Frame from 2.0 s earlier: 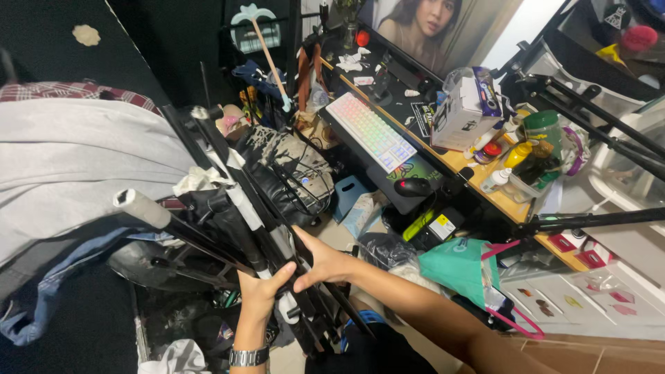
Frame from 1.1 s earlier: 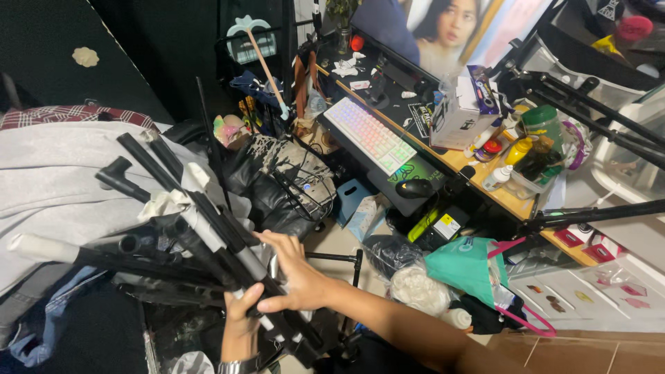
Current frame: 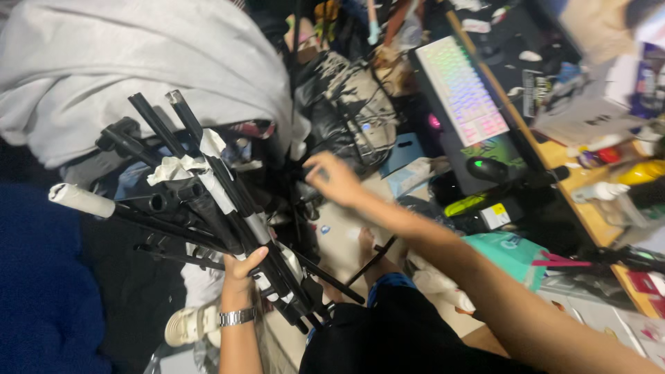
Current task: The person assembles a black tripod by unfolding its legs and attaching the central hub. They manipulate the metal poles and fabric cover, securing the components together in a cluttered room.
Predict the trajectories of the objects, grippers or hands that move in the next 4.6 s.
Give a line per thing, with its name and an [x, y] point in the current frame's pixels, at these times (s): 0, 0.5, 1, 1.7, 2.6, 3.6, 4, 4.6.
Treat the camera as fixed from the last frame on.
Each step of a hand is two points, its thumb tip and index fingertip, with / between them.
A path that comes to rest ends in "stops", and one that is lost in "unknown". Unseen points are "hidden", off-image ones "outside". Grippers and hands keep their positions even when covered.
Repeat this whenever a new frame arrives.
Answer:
bundle of black poles with white tape: [231, 229] [244, 232] [244, 235] [245, 217] [243, 250] [234, 243] [247, 226] [297, 218]
long black pole with attached crossbars: [291, 166] [291, 166] [311, 134] [351, 141] [389, 213] [430, 292] [417, 250] [453, 207]
left hand: [264, 251]/[260, 227] [285, 255]/[267, 235] [281, 255]/[265, 236] [277, 249]/[270, 228] [276, 271]/[262, 249] [254, 277]/[244, 255] [276, 264]/[264, 236] [303, 251]/[302, 230]
right hand: [310, 180]/[307, 166] [298, 94]/[289, 79] [334, 104]/[326, 93] [325, 179]/[326, 175] [344, 234]/[336, 226] [380, 297]/[385, 284] [380, 254]/[384, 248] [373, 236]/[372, 225]

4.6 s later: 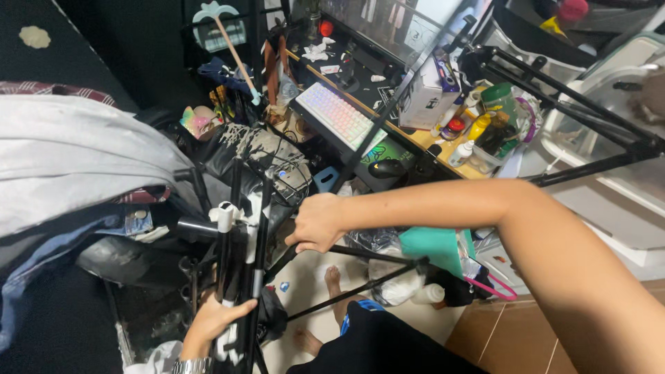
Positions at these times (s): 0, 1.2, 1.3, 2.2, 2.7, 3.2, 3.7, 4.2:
bundle of black poles with white tape: [237, 275] [223, 338] [231, 335] [244, 321] [247, 321] [231, 343] [232, 360] [222, 350]
long black pole with attached crossbars: [335, 192] [203, 241] [224, 233] [241, 199] [260, 187] [220, 198] [219, 200] [207, 201]
left hand: [253, 303]/[247, 285] [212, 367]/[255, 337] [224, 362]/[263, 334] [238, 364]/[266, 326] [246, 360]/[262, 318] outside/[249, 346] outside/[256, 357] outside/[244, 353]
right hand: [301, 252]/[299, 245] [208, 249]/[203, 192] [208, 226]/[210, 195] [214, 133]/[206, 145] [236, 103]/[236, 122] [195, 139]/[184, 156] [195, 126]/[175, 137] [175, 150]/[178, 157]

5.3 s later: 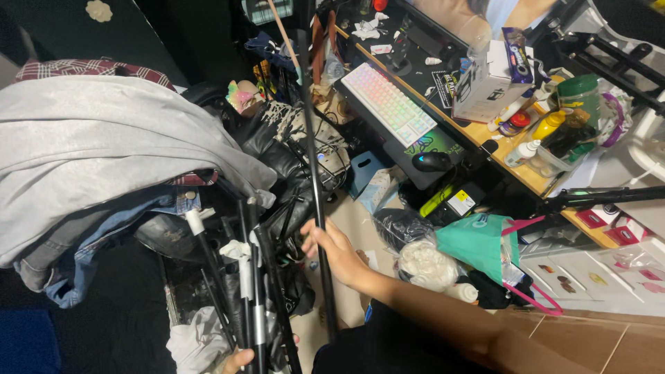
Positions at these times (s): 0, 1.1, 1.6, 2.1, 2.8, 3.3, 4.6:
bundle of black poles with white tape: [253, 312] [251, 203] [312, 241] [339, 277] [339, 310] [351, 306] [402, 316]
long black pole with attached crossbars: [317, 197] [273, 163] [303, 189] [327, 226] [308, 268] [321, 260] [379, 271]
left hand: [258, 329]/[278, 325] [258, 228]/[250, 196] [338, 263]/[316, 240] [361, 291]/[354, 272] [372, 328]/[374, 314] [380, 333]/[379, 315] [301, 264]/[301, 250]
right hand: [316, 232]/[304, 235] [284, 233]/[280, 190] [357, 273]/[326, 237] [386, 301]/[358, 275] [392, 323]/[367, 306] [415, 339]/[378, 311] [462, 345]/[425, 315]

